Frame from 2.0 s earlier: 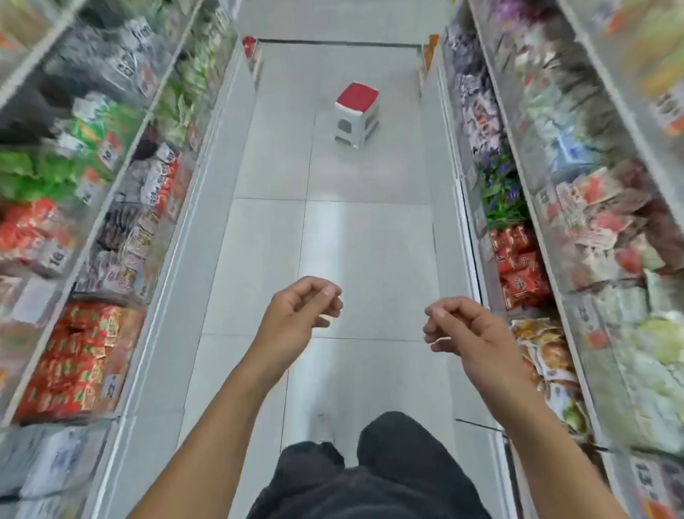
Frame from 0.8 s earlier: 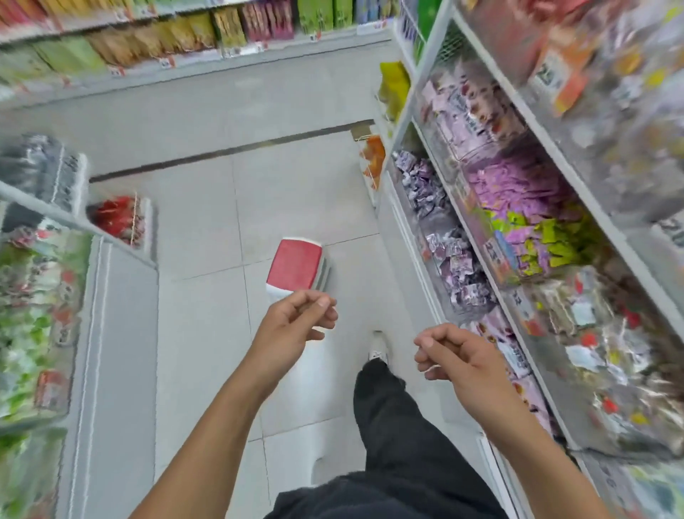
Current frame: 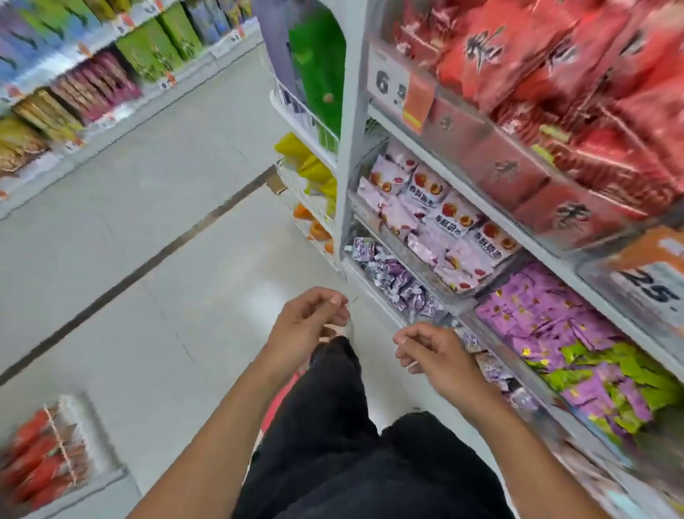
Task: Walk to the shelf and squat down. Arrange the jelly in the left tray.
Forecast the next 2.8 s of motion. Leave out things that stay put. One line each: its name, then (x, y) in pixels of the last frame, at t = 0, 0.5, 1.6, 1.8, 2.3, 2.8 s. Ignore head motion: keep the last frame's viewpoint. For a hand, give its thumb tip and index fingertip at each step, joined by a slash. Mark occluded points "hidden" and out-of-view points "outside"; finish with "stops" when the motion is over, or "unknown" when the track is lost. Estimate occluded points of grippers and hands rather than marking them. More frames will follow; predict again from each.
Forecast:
clear plastic tray: (393, 278) (393, 278) (405, 276) (397, 274) (376, 288) (393, 290)
left hand: (336, 299)/(346, 306) (375, 302)/(378, 309) (373, 283)/(367, 277) (369, 285)/(362, 280) (343, 300)/(349, 288) (347, 276)/(346, 259)
right hand: (399, 341)/(394, 344) (389, 339)/(384, 342) (383, 296)/(389, 301) (379, 298)/(385, 305) (357, 318)/(368, 320) (358, 280)/(367, 267)

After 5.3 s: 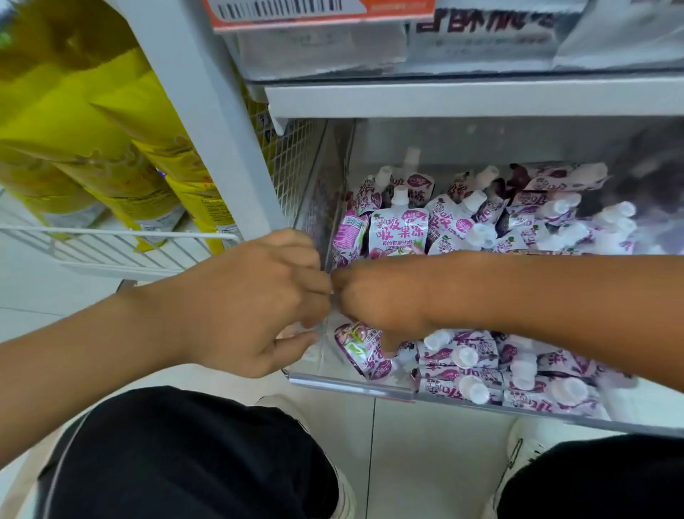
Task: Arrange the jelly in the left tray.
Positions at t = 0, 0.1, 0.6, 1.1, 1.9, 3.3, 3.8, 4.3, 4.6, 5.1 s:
purple and white jelly pouch: (363, 349) (369, 346) (403, 309) (359, 450) (345, 422) (352, 483) stops
purple and white jelly pouch: hidden hidden (394, 318) (379, 313) (353, 376) (361, 454) stops
purple and white jelly pouch: (348, 238) (348, 238) (348, 238) (348, 238) (345, 262) (362, 323) (371, 339) (376, 340) (375, 348) (363, 389)
purple and white jelly pouch: (398, 231) (398, 231) (398, 231) (398, 231) hidden (381, 267) (377, 288) (375, 311) (374, 318) (366, 347)
purple and white jelly pouch: hidden hidden hidden hidden hidden (364, 208) (364, 208) (351, 213) (358, 207) (367, 278)
left hand: (318, 322)/(313, 321) (319, 327)/(313, 323) (371, 301)/(380, 262) (353, 388)/(347, 359) (375, 370)/(338, 325) (365, 331)/(347, 298) (393, 324)/(368, 265) (387, 307)/(364, 276) (385, 312)/(361, 281) (367, 279)/(353, 233)
right hand: (380, 343)/(362, 310) (384, 342)/(368, 313) (386, 263)/(375, 268) (402, 316)/(377, 285) (370, 259)/(333, 236) (394, 275)/(364, 251) (383, 304)/(352, 281) (344, 211)/(356, 204) (342, 231)/(360, 193) (385, 275)/(360, 264)

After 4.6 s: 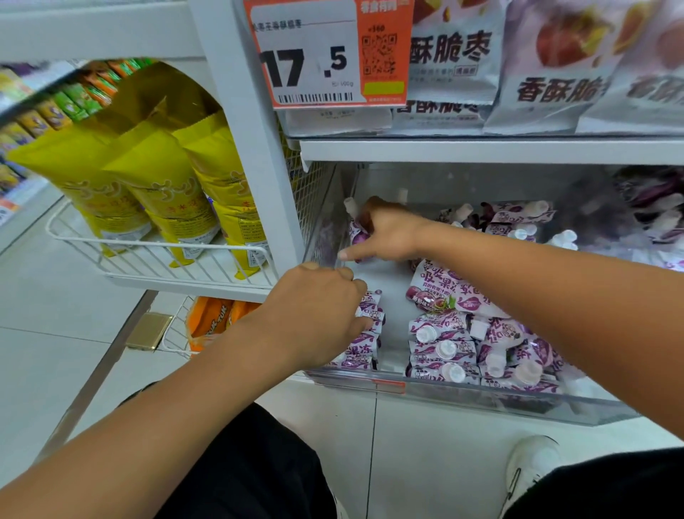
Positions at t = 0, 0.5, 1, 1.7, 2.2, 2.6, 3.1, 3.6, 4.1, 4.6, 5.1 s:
purple and white jelly pouch: (370, 321) (356, 336) stops
purple and white jelly pouch: (370, 301) (360, 316) stops
purple and white jelly pouch: (359, 231) (365, 285) (370, 283) (374, 283) hidden hidden hidden hidden hidden hidden (358, 298)
purple and white jelly pouch: (402, 216) (402, 216) (387, 238) (377, 264) (377, 270) (370, 277) hidden hidden hidden hidden hidden
purple and white jelly pouch: hidden (435, 290) (435, 290) (435, 290) (420, 294) (362, 248) (371, 262) stops
purple and white jelly pouch: hidden hidden (429, 254) (429, 254) (429, 254) (429, 254) (429, 254) (406, 264) (418, 276) (368, 244) (373, 246)
left hand: (380, 311)/(361, 289) (365, 284)/(355, 250) (369, 275)/(349, 272) (380, 262)/(368, 250) (389, 282)/(365, 265) (376, 281)/(360, 266) (375, 280)/(348, 257) (378, 281)/(352, 258) (378, 278)/(352, 254) (392, 285)/(358, 257) (408, 275)/(350, 235)
right hand: (345, 251)/(361, 222) (381, 288)/(360, 278) (374, 232)/(386, 214) (421, 238)/(422, 228) (424, 275)/(416, 255) (366, 243)/(364, 238) (402, 246)/(387, 224) (418, 234)/(420, 241) (424, 292)/(414, 255) (362, 239)/(349, 224) (402, 235)/(386, 234)

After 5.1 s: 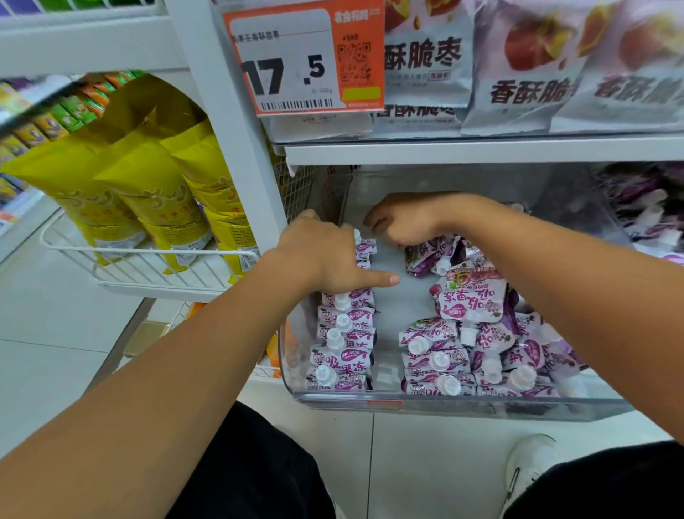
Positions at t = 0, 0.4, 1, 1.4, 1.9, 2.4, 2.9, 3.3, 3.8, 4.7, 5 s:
purple and white jelly pouch: (363, 247) (362, 249) (361, 245) (359, 249) (345, 242) stops
purple and white jelly pouch: (425, 257) (407, 253) (363, 207) (354, 226) (358, 234) (355, 225) stops
purple and white jelly pouch: (439, 386) (439, 386) (439, 386) (439, 386) (439, 386) (439, 386) (439, 386) (416, 369) (411, 369) (389, 365) (389, 365)
purple and white jelly pouch: (436, 363) (436, 363) (436, 363) (436, 363) (436, 363) (436, 363) (436, 363) (412, 349) (410, 346) (407, 342) (421, 341)
purple and white jelly pouch: (429, 336) (429, 336) (429, 336) (429, 336) (429, 336) (429, 336) (429, 336) (413, 322) (397, 281) (378, 301) (388, 297)
left hand: (397, 275)/(341, 238) (343, 237)/(351, 231) (322, 232)/(337, 236) (348, 254)/(347, 249) (353, 289)/(337, 279) (291, 301)/(345, 240) (290, 302)/(345, 255) (376, 325)/(369, 320) (447, 358)/(424, 363) (371, 306)/(378, 276) (397, 300)/(407, 279)
right hand: (393, 236)/(377, 236) (420, 235)/(411, 229) (363, 189)/(362, 196) (351, 229)/(357, 229) (352, 229)/(344, 230) (364, 197)/(351, 246) (339, 211)/(322, 268) (409, 360)/(377, 337) (406, 288)/(396, 280) (411, 368)/(396, 351) (434, 325)/(426, 323)

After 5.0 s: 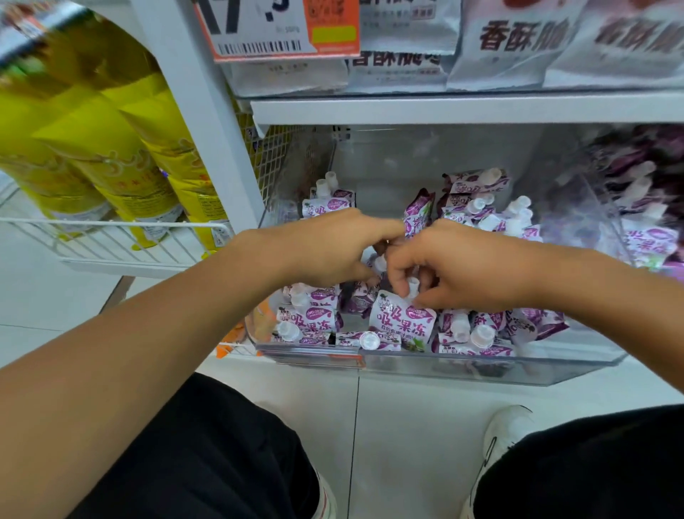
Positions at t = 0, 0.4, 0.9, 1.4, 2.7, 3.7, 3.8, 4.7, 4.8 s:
purple and white jelly pouch: (402, 317) (367, 322) stops
purple and white jelly pouch: (369, 273) (357, 239) (370, 281) (380, 299) (369, 299) stops
purple and white jelly pouch: hidden hidden hidden (406, 268) (369, 275) stops
purple and white jelly pouch: (417, 213) (417, 213) (417, 213) (417, 213) (417, 213) (374, 249) (376, 246) (378, 259) (379, 259)
purple and white jelly pouch: hidden hidden hidden hidden hidden (426, 271) (426, 271) (420, 260) (417, 245)
left hand: (378, 276)/(388, 254) (362, 239)/(360, 222) (392, 256)/(374, 247) (411, 333)/(383, 291) (364, 262)/(360, 242) (393, 248)/(373, 222) (391, 252)/(375, 235) (378, 234)/(361, 249) (377, 238)/(363, 246)
right hand: (415, 301)/(406, 299) (373, 316)/(350, 311) (374, 279)/(382, 271) (424, 290)/(409, 246) (390, 275)/(396, 281) (379, 254)/(392, 253) (380, 257)/(390, 252) (429, 259)/(395, 238) (432, 228)/(397, 215)

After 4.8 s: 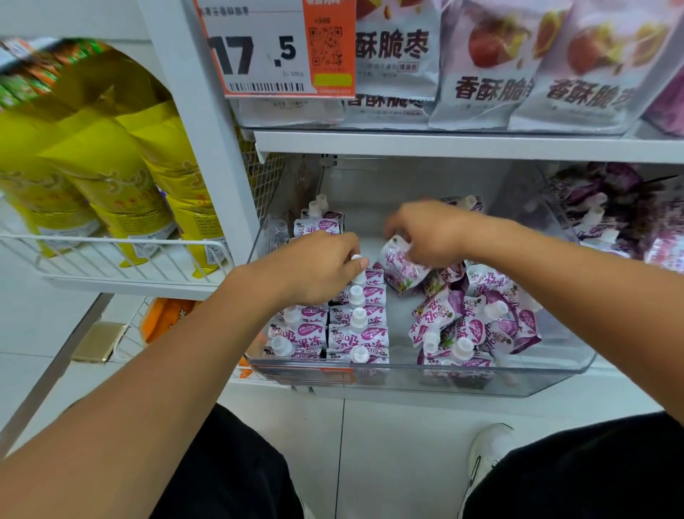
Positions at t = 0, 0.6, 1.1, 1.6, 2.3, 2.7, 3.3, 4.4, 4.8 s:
purple and white jelly pouch: (402, 264) (365, 259) (375, 263) stops
purple and white jelly pouch: (435, 316) (435, 316) (430, 321) (358, 226) (374, 248) (377, 249) (372, 245) stops
purple and white jelly pouch: (454, 206) (454, 206) (454, 206) (454, 206) (454, 206) (442, 210) (363, 228) (375, 233) (371, 234)
purple and white jelly pouch: hidden (441, 275) (441, 275) (441, 275) (441, 275) (441, 275) (441, 275) (378, 192) (363, 209)
left hand: (365, 257)/(352, 265) (360, 248)/(353, 224) (371, 256)/(363, 260) (379, 262)/(361, 262) (379, 243)/(354, 256) (378, 238)/(376, 244) (371, 240)/(344, 218) (374, 247)/(356, 236) (371, 239)/(357, 248)
right hand: (416, 248)/(384, 237) (367, 257)/(348, 247) (436, 333)/(424, 321) (368, 231)/(369, 231) (396, 243)/(373, 229) (442, 212)/(441, 203) (369, 233)/(368, 233) (401, 191)/(387, 178) (364, 201)/(375, 221)

